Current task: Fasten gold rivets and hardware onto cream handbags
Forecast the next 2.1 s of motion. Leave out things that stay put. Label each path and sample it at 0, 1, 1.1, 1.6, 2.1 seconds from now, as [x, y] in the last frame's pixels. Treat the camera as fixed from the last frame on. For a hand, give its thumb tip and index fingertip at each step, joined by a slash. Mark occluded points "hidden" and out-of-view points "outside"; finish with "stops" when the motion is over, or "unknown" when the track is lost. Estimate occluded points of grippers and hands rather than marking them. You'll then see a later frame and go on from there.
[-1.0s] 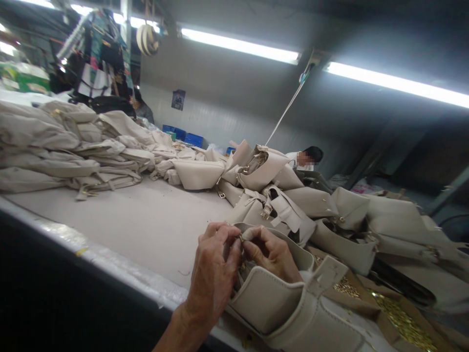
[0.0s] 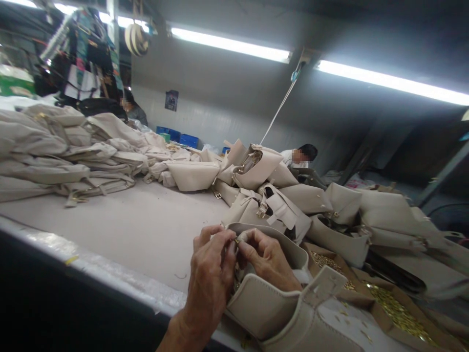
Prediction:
cream handbag: [273, 301] [271, 318] [267, 321] [268, 337] [272, 322]
left hand: [230, 241]/[236, 237] [222, 258]/[235, 239] [215, 263]/[221, 236] [212, 270]/[215, 250] [209, 277]/[215, 252]
right hand: [234, 240]/[241, 248] [233, 243]/[238, 248] [235, 243]/[239, 249] [237, 262]/[238, 270] [231, 263]/[231, 271]

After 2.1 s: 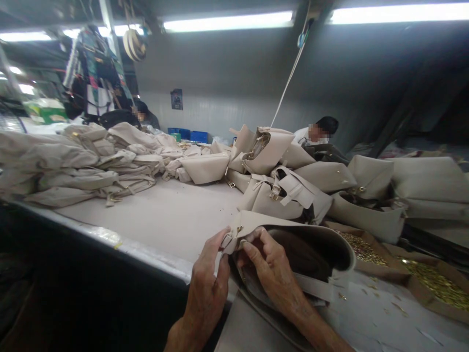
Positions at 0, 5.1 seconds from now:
cream handbag: [286, 288] [251, 281]
left hand: [225, 253]/[229, 232] [217, 211]/[222, 201]
right hand: [243, 240]/[244, 247] [239, 221]/[248, 225]

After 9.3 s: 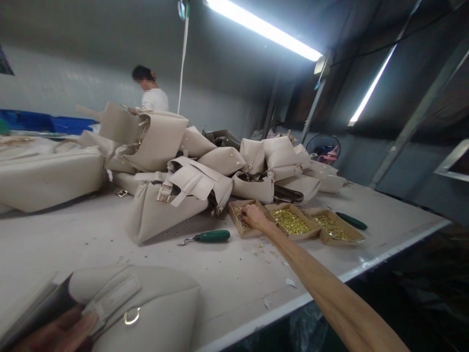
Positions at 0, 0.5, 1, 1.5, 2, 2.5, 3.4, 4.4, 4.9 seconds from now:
small gold rivet: hidden hidden [235, 221] [225, 256] [220, 258] [95, 291] [72, 301] [69, 303] hidden
right hand: [241, 217]/[243, 213] [238, 218]/[242, 215] [237, 227]/[234, 225] [232, 259]/[230, 265] [222, 257]/[223, 261] [100, 287]/[102, 293] [92, 294]/[77, 313] [71, 297]/[86, 297] [84, 292]/[93, 294]

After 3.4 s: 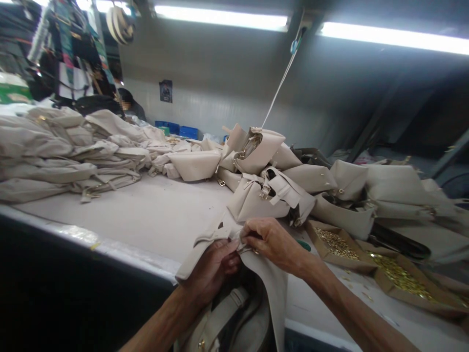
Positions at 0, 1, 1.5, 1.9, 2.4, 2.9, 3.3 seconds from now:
cream handbag: [238, 298] [239, 310] [241, 297] [241, 298] [238, 300] stops
right hand: [248, 240]/[246, 245] [239, 236]/[245, 239] [241, 237]/[246, 240] [237, 233]/[245, 239] [245, 238]/[245, 241] stops

